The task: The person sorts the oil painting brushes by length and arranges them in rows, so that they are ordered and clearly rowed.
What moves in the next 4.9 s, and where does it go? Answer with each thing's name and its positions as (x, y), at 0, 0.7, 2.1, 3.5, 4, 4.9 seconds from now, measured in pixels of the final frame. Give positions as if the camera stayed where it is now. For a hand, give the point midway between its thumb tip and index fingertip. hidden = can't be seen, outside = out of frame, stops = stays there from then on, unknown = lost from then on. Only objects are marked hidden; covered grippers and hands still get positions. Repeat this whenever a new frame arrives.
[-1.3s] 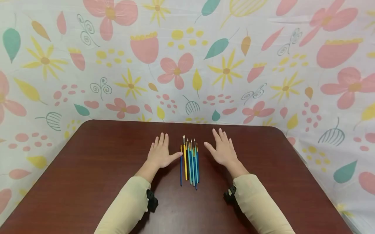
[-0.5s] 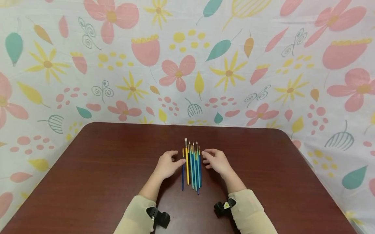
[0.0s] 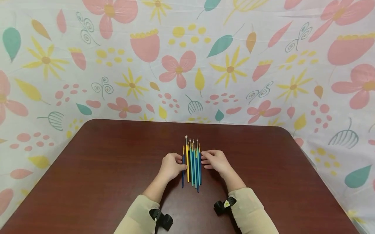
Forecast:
short dark blue paintbrush: (183, 167) (182, 167) (182, 163) (174, 154) (172, 150) (155, 137)
left hand: (191, 163) (189, 163) (189, 162) (180, 149) (177, 145) (160, 133)

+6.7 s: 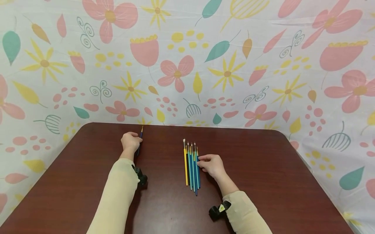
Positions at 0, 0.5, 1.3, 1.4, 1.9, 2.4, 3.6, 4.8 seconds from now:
left hand: (146, 137) (148, 136) (170, 143) (173, 144) (182, 149) (186, 150) (194, 158) (186, 153)

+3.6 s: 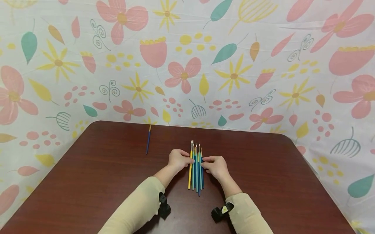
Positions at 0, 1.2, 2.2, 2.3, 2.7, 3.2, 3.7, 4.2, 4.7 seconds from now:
long yellow paintbrush: (190, 165) (183, 164) (161, 166) (160, 166) (154, 170) (149, 173) (144, 179) (141, 179) (139, 180)
left hand: (198, 159) (191, 153) (168, 154) (166, 153) (162, 154) (159, 153) (155, 160) (153, 159) (152, 162)

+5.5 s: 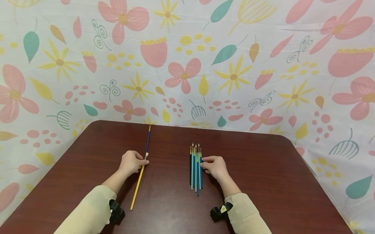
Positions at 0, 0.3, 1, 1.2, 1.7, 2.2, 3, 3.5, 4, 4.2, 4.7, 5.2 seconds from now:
left hand: (152, 162) (151, 161) (158, 152) (163, 151) (177, 150) (188, 151) (194, 152) (192, 151) (192, 151) (191, 151) (195, 154) (198, 157)

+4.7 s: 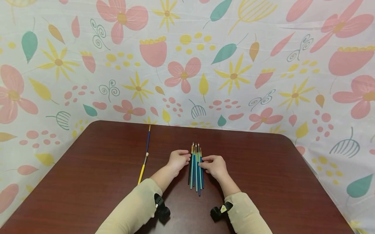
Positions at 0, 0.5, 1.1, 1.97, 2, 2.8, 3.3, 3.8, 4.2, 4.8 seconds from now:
short black paintbrush: (190, 165) (191, 166) (188, 165) (177, 155) (176, 155) (155, 141) (147, 139) stops
left hand: (195, 154) (198, 157) (197, 154) (184, 144) (183, 144) (161, 133) (152, 131) stops

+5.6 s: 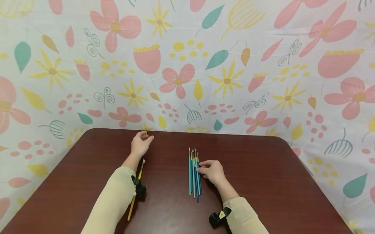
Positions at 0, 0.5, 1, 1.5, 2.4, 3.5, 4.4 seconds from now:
left hand: (156, 134) (168, 136) (180, 141) (191, 145) (195, 151) (199, 156) (195, 155)

